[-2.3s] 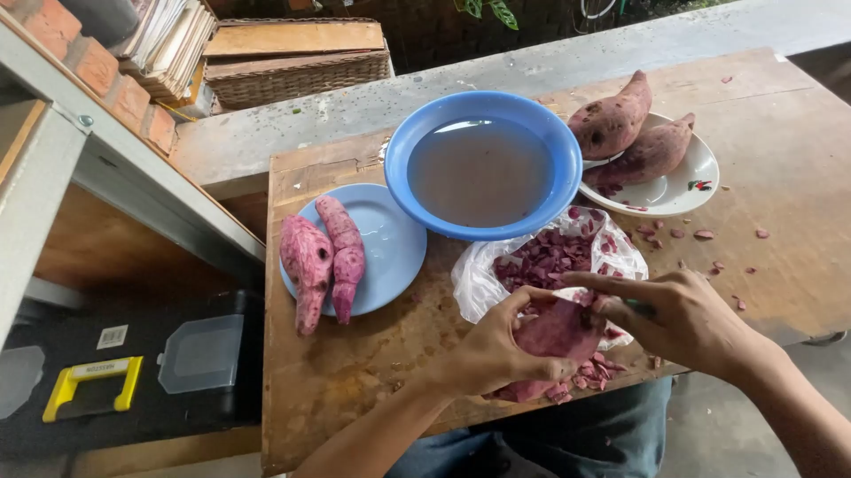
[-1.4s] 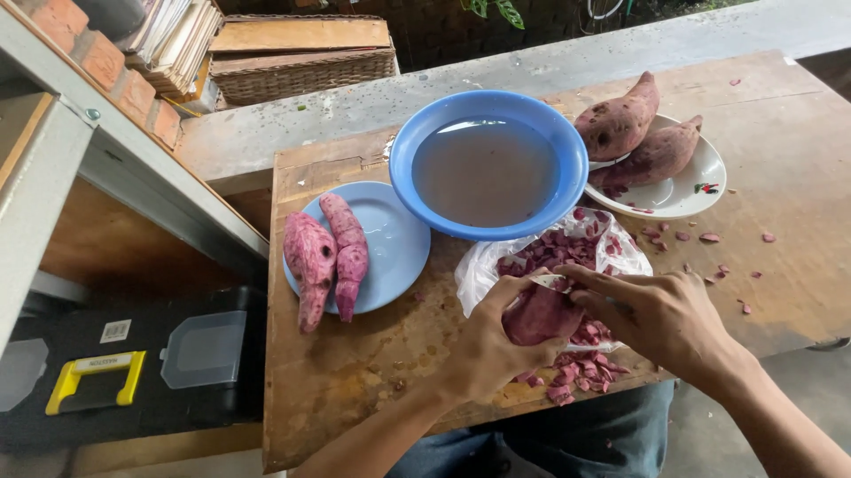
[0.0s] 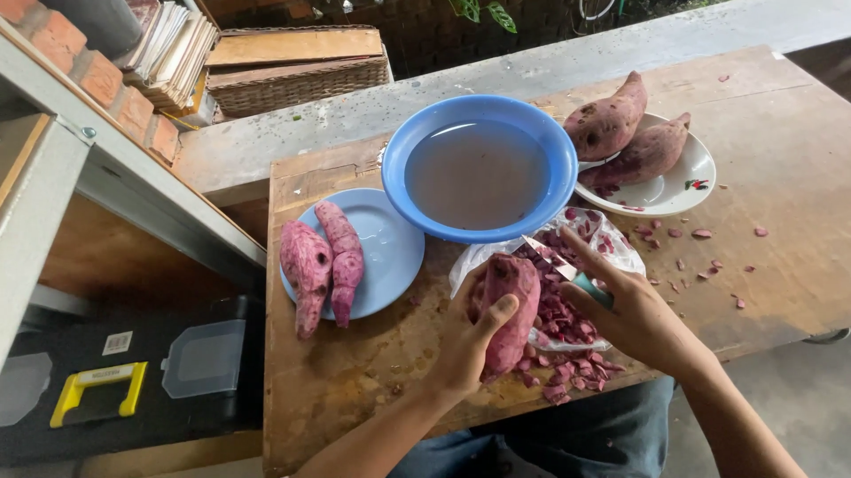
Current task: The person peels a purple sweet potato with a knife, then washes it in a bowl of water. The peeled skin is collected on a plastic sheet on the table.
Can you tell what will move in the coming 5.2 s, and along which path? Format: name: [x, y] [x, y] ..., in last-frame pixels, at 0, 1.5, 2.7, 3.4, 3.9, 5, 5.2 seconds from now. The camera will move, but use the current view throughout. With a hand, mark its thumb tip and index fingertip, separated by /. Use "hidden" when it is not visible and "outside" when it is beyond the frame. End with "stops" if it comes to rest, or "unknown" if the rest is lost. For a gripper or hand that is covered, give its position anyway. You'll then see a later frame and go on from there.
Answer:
small knife with teal handle: [569, 272] [563, 316] [559, 307] [593, 303] [566, 314] [553, 302] [554, 280]
left hand: [513, 301]/[509, 262] [515, 314]/[512, 264] [482, 279]/[537, 289] [534, 333]/[532, 298] [509, 303]/[533, 285] [504, 294]/[530, 282] [499, 289]/[535, 304]
right hand: [565, 293]/[562, 227] [549, 331]/[541, 257] [544, 324]/[537, 259] [582, 309]/[557, 284] [552, 324]/[549, 253] [541, 317]/[539, 264] [551, 288]/[542, 259]

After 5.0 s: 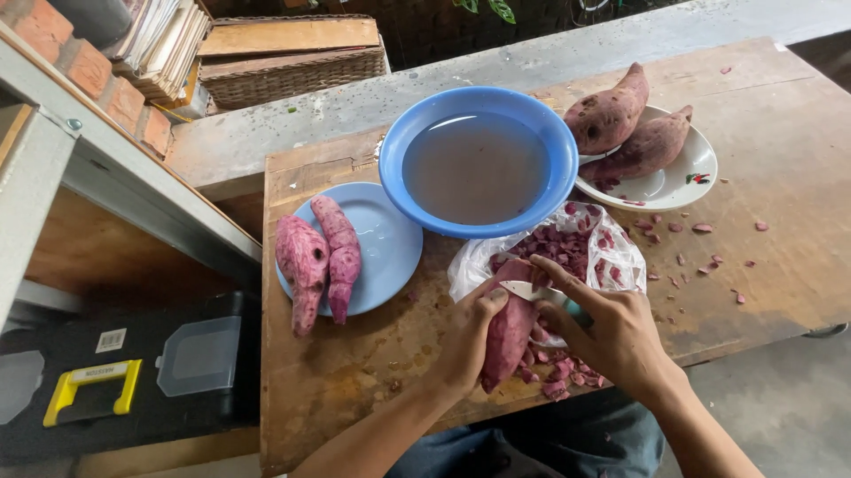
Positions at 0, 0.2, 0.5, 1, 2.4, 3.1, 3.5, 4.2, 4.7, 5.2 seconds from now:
large purple sweet potato: [509, 325] [509, 319] [501, 310] [501, 317] [504, 321] [502, 312] [506, 321] [506, 313] stops
small knife with teal handle: [555, 299] [556, 276] [571, 270] [550, 287] [556, 304] [571, 274] [558, 290] [567, 259] [569, 264] [559, 307]
left hand: [505, 291]/[531, 278] [500, 285]/[536, 300] [469, 277]/[524, 288] [468, 277]/[522, 284] [495, 276]/[511, 275] [498, 284]/[516, 269] [509, 285]/[519, 264] [495, 275]/[505, 262] [499, 272]/[514, 261] [493, 279]/[510, 264]
right hand: [542, 313]/[541, 260] [552, 284]/[544, 254] [562, 280]/[548, 238] [540, 298]/[531, 250] [536, 315]/[535, 246] [559, 279]/[542, 243] [541, 299]/[532, 253] [577, 279]/[565, 219] [575, 282]/[559, 242] [543, 318]/[541, 247]

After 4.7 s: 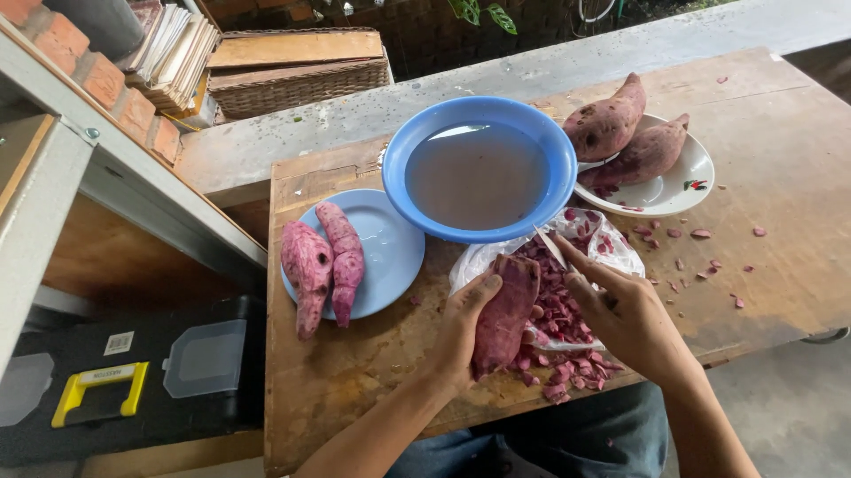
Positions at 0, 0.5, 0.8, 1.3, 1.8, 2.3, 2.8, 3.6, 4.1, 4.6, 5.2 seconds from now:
large purple sweet potato: [505, 315] [504, 318] [508, 318] [510, 319] [515, 328] [521, 323] [523, 316] [514, 307] [517, 308] [512, 301] [524, 307]
small knife with teal handle: [569, 268] [559, 311] [552, 323] [586, 267] [560, 302] [582, 272] [562, 307] [557, 300] [557, 282] [563, 296] [576, 265]
left hand: [500, 276]/[515, 266] [494, 282]/[510, 268] [487, 272]/[510, 267] [496, 279]/[509, 275] [513, 293]/[514, 279] [512, 300]/[516, 273] [549, 339]/[524, 262] [546, 330]/[519, 261] [553, 333]/[527, 267] [559, 325]/[519, 255] [557, 338]/[536, 283]
right hand: [575, 286]/[558, 247] [543, 321]/[541, 252] [532, 334]/[540, 249] [573, 269]/[570, 248] [547, 313]/[543, 262] [576, 272]/[559, 250] [545, 315]/[545, 252] [539, 307]/[538, 248] [546, 287]/[539, 257] [559, 304]/[547, 256] [567, 268]/[564, 256]

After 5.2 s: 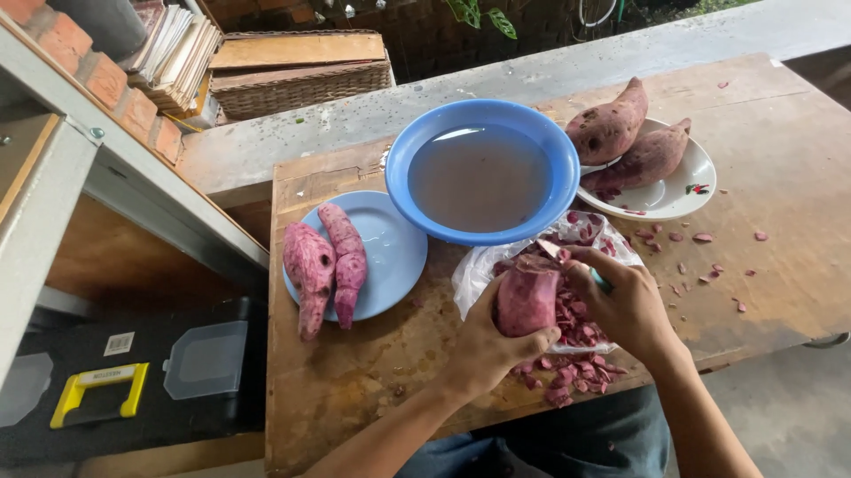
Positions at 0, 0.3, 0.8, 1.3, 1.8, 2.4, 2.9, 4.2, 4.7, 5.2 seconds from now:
small knife with teal handle: [578, 266] [568, 297] [578, 269] [581, 274] [592, 284] [569, 300] [584, 276] [551, 323] [552, 322] [589, 295]
left hand: [560, 338]/[539, 284] [550, 327]/[534, 277] [554, 340]/[537, 291] [539, 316]/[527, 286] [547, 323]/[534, 293] [552, 338]/[535, 287] [519, 296]/[530, 274] [486, 279]/[525, 276] [489, 281]/[508, 263] [493, 278]/[526, 258]
right hand: [570, 268]/[565, 256] [555, 301]/[546, 247] [569, 274]/[567, 252] [573, 290]/[560, 241] [581, 292]/[564, 254] [551, 310]/[543, 256] [580, 271]/[561, 263] [532, 334]/[544, 257] [533, 336]/[545, 260] [571, 299]/[576, 263]

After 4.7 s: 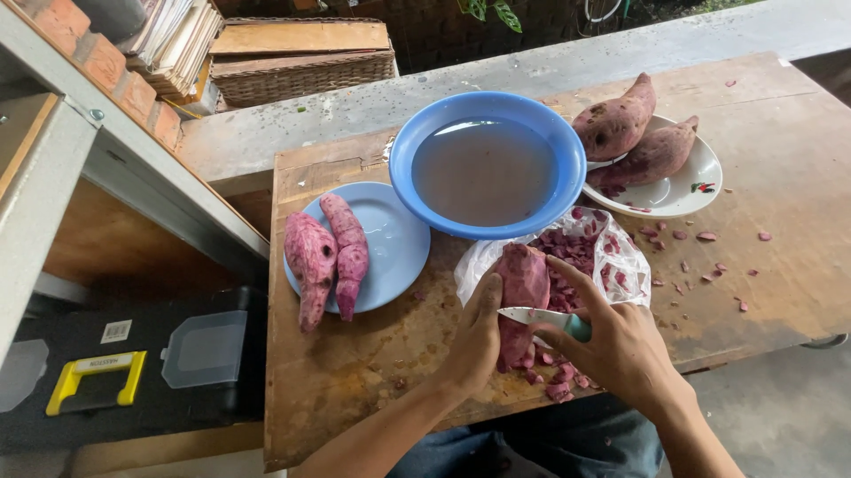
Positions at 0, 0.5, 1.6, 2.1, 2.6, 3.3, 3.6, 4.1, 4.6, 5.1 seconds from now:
large purple sweet potato: [521, 303] [522, 302] [517, 302] [520, 301] [522, 302] [507, 294] [505, 296] [506, 297] [512, 302] [510, 306]
small knife with teal handle: [558, 320] [596, 294] [551, 312] [602, 282] [556, 329] [589, 272] [582, 271] [591, 279] [547, 330] [576, 302]
left hand: [496, 278]/[515, 260] [500, 275]/[533, 255] [490, 268]/[541, 273] [494, 266]/[548, 291] [496, 268]/[511, 235] [481, 259]/[514, 247] [479, 253]/[538, 283] [483, 262]/[527, 269] [496, 265]/[520, 254] [489, 271]/[502, 242]
right hand: [538, 335]/[552, 258] [577, 298]/[583, 261] [532, 318]/[548, 249] [595, 282]/[593, 269] [541, 334]/[565, 339] [597, 270]/[592, 303] [581, 292]/[560, 249] [594, 291]/[583, 238] [531, 338]/[550, 262] [560, 308]/[577, 246]

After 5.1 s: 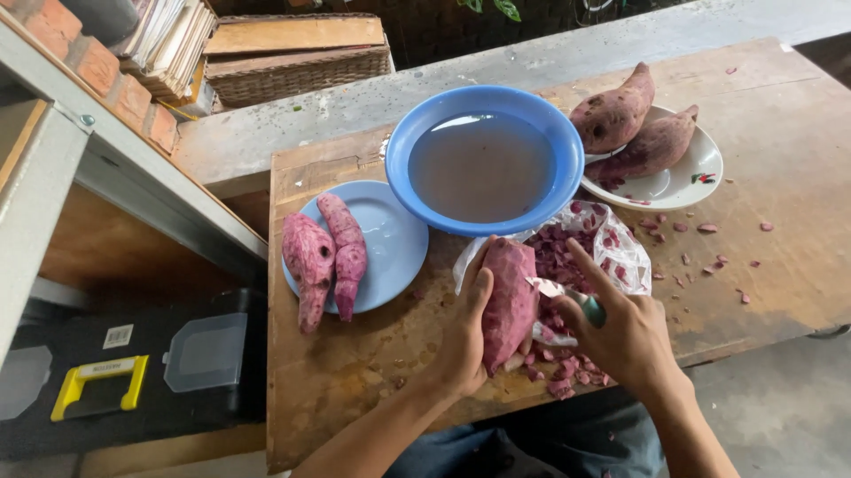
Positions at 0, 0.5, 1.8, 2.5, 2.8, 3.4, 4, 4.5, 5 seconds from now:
large purple sweet potato: [508, 303] [520, 309] [524, 311] [501, 298] [495, 296] [505, 300] [505, 297] [528, 315] [551, 277]
small knife with teal handle: [574, 297] [561, 327] [607, 282] [589, 279] [595, 283] [564, 324] [557, 325] [585, 321] [615, 323]
left hand: [486, 268]/[499, 238] [500, 273]/[526, 242] [512, 287]/[526, 253] [479, 272]/[528, 297] [476, 267]/[527, 293] [485, 272]/[533, 308] [481, 266]/[512, 257] [507, 277]/[534, 287] [471, 287]/[546, 264]
right hand: [559, 304]/[575, 241] [543, 334]/[562, 254] [600, 286]/[590, 261] [580, 298]/[584, 240] [589, 297]/[599, 236] [547, 331]/[565, 249] [540, 333]/[546, 265] [563, 350]/[552, 255] [560, 326]/[606, 261]

